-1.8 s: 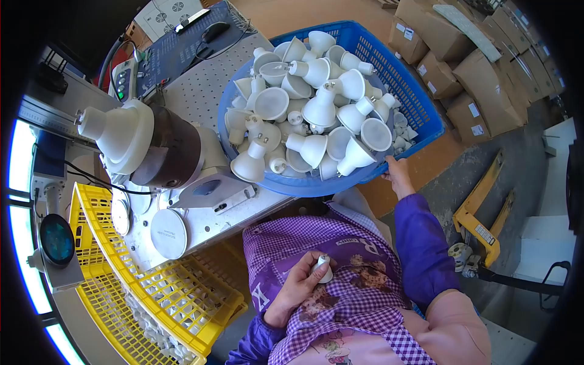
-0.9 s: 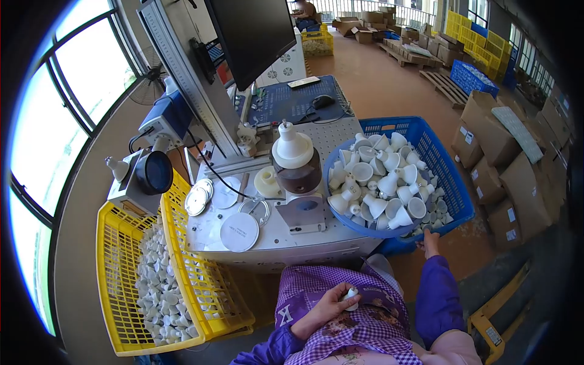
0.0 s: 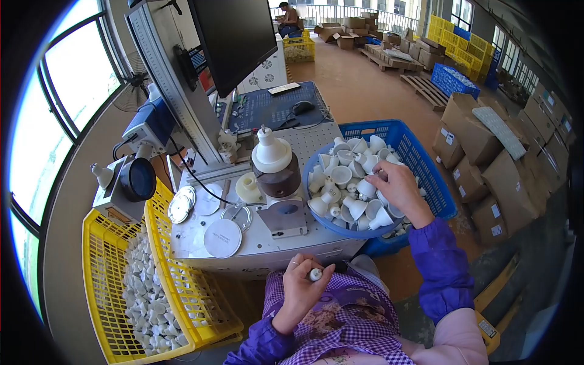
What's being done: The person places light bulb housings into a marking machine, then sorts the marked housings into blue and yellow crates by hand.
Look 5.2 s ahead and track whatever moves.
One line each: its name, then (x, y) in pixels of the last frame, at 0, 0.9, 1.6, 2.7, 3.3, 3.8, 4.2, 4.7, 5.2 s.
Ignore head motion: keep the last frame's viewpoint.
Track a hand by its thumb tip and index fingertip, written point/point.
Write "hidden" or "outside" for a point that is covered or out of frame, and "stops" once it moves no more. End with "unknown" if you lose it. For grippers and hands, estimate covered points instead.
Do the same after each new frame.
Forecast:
white bulb housing: (315, 275) (231, 171) (269, 283) (291, 290) (292, 295) (299, 294) (284, 270) (256, 144) (184, 228)
white bulb housing: (268, 146) (255, 157) (287, 269) (310, 280) (310, 287) (320, 287) (307, 258) (280, 146) (202, 201)
white bulb housing: hidden (366, 174) (272, 146) (271, 145) (271, 145) (271, 145) (271, 145) (272, 153) hidden
white bulb housing: hidden hidden hidden (317, 205) (320, 206) (326, 205) (339, 204) (319, 154) (271, 145)
left hand: (331, 268)/(322, 266) (257, 156)/(248, 148) (281, 267)/(282, 263) (304, 277)/(305, 274) (305, 285)/(305, 280) (316, 286)/(314, 279) (306, 262)/(301, 249) (282, 144)/(270, 143) (190, 204)/(193, 192)
right hand: (369, 179)/(377, 173) (369, 175)/(371, 164) (263, 145)/(261, 135) (312, 162)/(316, 151) (332, 209)/(327, 194) (335, 204)/(335, 193) (346, 201)/(347, 190) (328, 148)/(330, 135) (268, 139)/(270, 130)

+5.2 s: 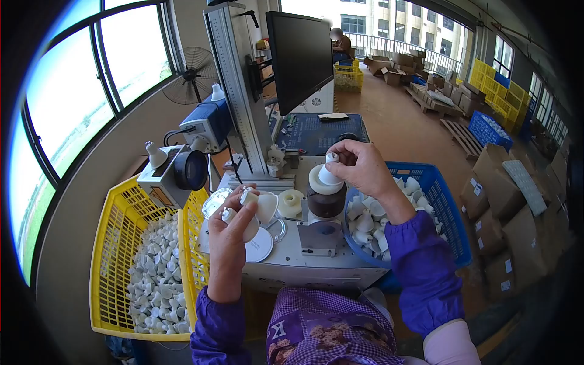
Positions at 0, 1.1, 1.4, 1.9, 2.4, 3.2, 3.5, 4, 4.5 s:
white bulb housing: (239, 224) (264, 289) (257, 291) (148, 292) hidden hidden hidden hidden hidden
white bulb housing: (261, 204) (280, 277) (272, 278) (155, 281) hidden hidden hidden hidden hidden
white bulb housing: (330, 170) (326, 170) (326, 170) (326, 170) (326, 170) (293, 179) (282, 218) (305, 244) (312, 276)
white bulb housing: hidden hidden hidden (362, 226) (368, 226) (333, 168) (325, 171) stops
left hand: (251, 204)/(255, 194) (273, 277)/(275, 269) (264, 279)/(266, 270) (151, 281)/(148, 279) (235, 261)/(230, 252) (293, 175)/(292, 167) (277, 213)/(280, 205) (301, 239)/(302, 229) (311, 272)/(313, 265)
right hand: (330, 164)/(331, 157) (360, 166)/(364, 161) (363, 220)/(372, 209) (363, 227)/(365, 217) (374, 222)/(375, 218) (331, 159)/(341, 157) (315, 165)/(332, 160) (315, 166)/(331, 166) (366, 198)/(367, 185)

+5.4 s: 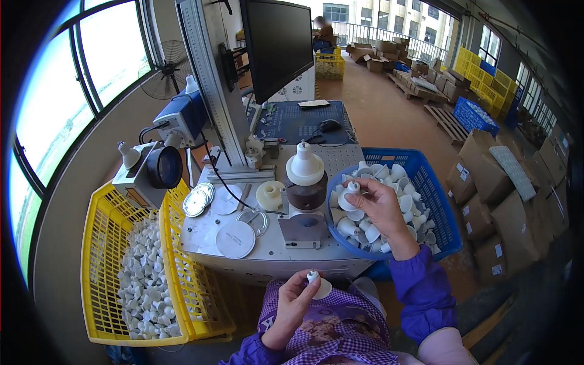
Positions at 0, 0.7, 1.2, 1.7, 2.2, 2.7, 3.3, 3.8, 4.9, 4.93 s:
white bulb housing: (318, 285) (305, 278) (290, 156) (251, 241) (277, 259) (279, 278) (295, 285) (322, 281) (236, 185) (232, 192)
white bulb housing: (305, 159) (305, 159) (305, 158) (270, 226) (297, 248) (297, 268) (316, 276) (343, 278) (264, 180) (260, 187)
white bulb housing: (349, 196) (354, 204) (334, 155) (304, 160) (303, 159) (305, 159) (305, 159) (305, 159) (250, 202) (247, 209)
white bulb housing: hidden hidden hidden hidden hidden (348, 226) (353, 218) (349, 248) (304, 158) (303, 159)
left hand: (318, 279)/(321, 273) (323, 272)/(315, 277) (307, 157)/(291, 144) (265, 222)/(261, 215) (295, 244)/(292, 238) (296, 265)/(294, 260) (316, 276)/(313, 267) (341, 277)/(342, 267) (258, 177)/(250, 169) (255, 184)/(247, 176)
right hand: (348, 196)/(347, 184) (351, 201)/(353, 191) (330, 148)/(335, 145) (293, 159)/(309, 149) (294, 159)/(308, 151) (351, 205)/(354, 191) (360, 218)/(359, 208) (353, 246)/(349, 238) (300, 149)/(307, 145) (298, 151)/(307, 146)

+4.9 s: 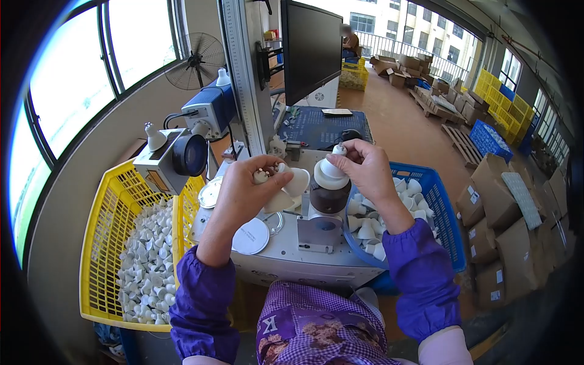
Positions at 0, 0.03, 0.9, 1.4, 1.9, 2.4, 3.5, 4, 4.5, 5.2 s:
white bulb housing: (264, 181) (258, 187) (267, 258) (216, 272) (135, 284) hidden hidden hidden hidden hidden
white bulb housing: (292, 179) (288, 185) (293, 253) (220, 254) (142, 273) hidden hidden hidden hidden hidden
white bulb housing: (276, 199) (272, 205) (280, 270) hidden hidden hidden hidden hidden hidden hidden
white bulb housing: (334, 162) (332, 163) (331, 164) (333, 165) (333, 165) (333, 165) (310, 166) (293, 226) (303, 246) (314, 277)
white bulb housing: hidden hidden hidden hidden hidden (368, 227) (345, 166) (325, 167) stops
left hand: (290, 175)/(281, 167) (286, 182)/(277, 173) (288, 251)/(286, 243) (211, 254)/(210, 248) (138, 274)/(132, 275) (180, 266)/(175, 259) (316, 160)/(315, 151) (295, 218)/(300, 213) (305, 240)/(309, 233) (317, 270)/(321, 268)
right hand: (331, 154)/(338, 151) (329, 155)/(337, 152) (322, 161)/(337, 160) (386, 198)/(389, 193) (360, 229)/(370, 224) (371, 224)/(379, 218) (354, 160)/(365, 155) (325, 160)/(338, 151) (320, 164)/(336, 158) (381, 198)/(374, 188)

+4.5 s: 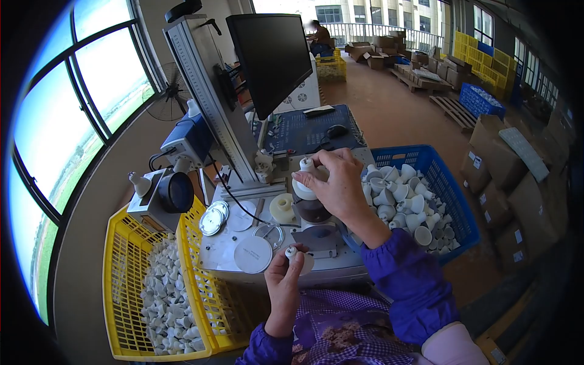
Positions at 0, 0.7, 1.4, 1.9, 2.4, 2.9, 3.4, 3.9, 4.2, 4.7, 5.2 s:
white bulb housing: (298, 259) (319, 286) (326, 293) (303, 277) (295, 181) (269, 259) (292, 279) (293, 286) (305, 293) (311, 298) (314, 293)
white bulb housing: (307, 176) (307, 174) (307, 174) (307, 174) (312, 176) (286, 234) (314, 260) (311, 274) (322, 281) (329, 287) (335, 281)
white bulb housing: hidden hidden (359, 211) (362, 206) (359, 186) (307, 174) stops
white bulb housing: hidden hidden hidden hidden hidden hidden hidden hidden hidden (362, 207) (374, 212)
left hand: (297, 254)/(301, 246) (319, 279)/(324, 276) (329, 287)/(331, 282) (322, 264)/(315, 268) (312, 176)/(294, 162) (279, 237)/(273, 226) (304, 261)/(304, 251) (304, 271)/(305, 262) (317, 279)/(318, 270) (326, 286)/(326, 276) (333, 281)/(330, 270)
right hand: (294, 177)/(310, 167) (372, 193)/(362, 184) (364, 214)/(360, 202) (366, 210)/(367, 198) (363, 185)/(364, 174) (303, 175)/(308, 160) (302, 175)/(309, 160) (357, 191)/(359, 186) (358, 208)/(359, 203) (366, 209)/(368, 198) (376, 209)/(381, 200)

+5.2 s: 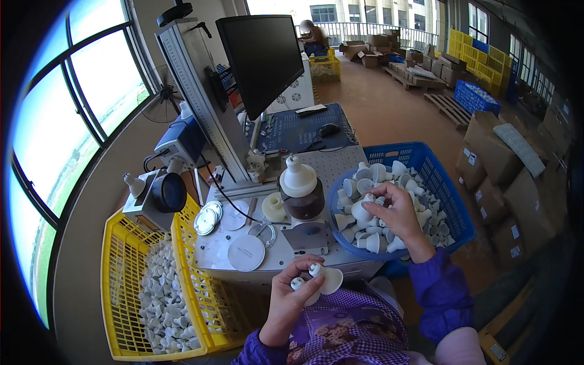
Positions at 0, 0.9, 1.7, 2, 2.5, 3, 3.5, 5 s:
white bulb housing: (303, 289) (234, 233) (256, 274) (260, 277) (259, 281) (213, 295) (161, 307) hidden
white bulb housing: (326, 277) (261, 207) (282, 254) (285, 258) (281, 264) (225, 277) (170, 296) hidden
white bulb housing: (297, 172) (259, 192) (282, 241) (285, 245) (283, 250) (227, 265) hidden hidden
white bulb housing: (363, 209) (297, 164) (296, 174) (297, 173) (296, 173) (296, 173) (296, 173) (341, 227)
white bulb housing: hidden hidden hidden hidden hidden hidden (369, 203) (402, 221)
left hand: (320, 277)/(318, 266) (249, 211)/(246, 200) (269, 258)/(269, 246) (272, 262)/(272, 250) (273, 268)/(272, 256) (218, 282)/(215, 270) (164, 297)/(159, 296) (339, 233)/(340, 211)
right hand: (364, 205)/(369, 196) (292, 156)/(298, 147) (285, 173)/(297, 153) (288, 173)/(295, 162) (287, 176)/(297, 160) (350, 192)/(353, 178) (366, 212)/(363, 195) (377, 218)/(375, 206)

